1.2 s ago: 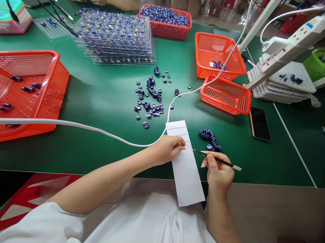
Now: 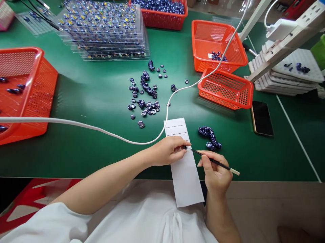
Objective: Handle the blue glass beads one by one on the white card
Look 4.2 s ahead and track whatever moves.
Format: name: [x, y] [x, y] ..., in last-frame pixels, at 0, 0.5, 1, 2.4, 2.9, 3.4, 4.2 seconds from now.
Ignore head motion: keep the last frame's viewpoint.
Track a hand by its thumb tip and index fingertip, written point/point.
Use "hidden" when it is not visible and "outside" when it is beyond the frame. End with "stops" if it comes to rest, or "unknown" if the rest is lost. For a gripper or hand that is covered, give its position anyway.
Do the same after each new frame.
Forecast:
thin black brush with cream end: [217, 163] [213, 161] [212, 161] [212, 163] [213, 165] [211, 163] [234, 167]
left hand: [184, 151]/[192, 147] [184, 153]/[192, 148] [182, 153]/[192, 149] [185, 152]/[190, 149] [185, 150]/[190, 147] [184, 151]/[190, 147] [157, 123]/[160, 109]
right hand: [204, 157]/[204, 155] [202, 157]/[201, 155] [201, 157]/[200, 155] [200, 159]/[201, 156] [201, 159]/[203, 155] [199, 158]/[199, 155] [223, 159]/[224, 158]

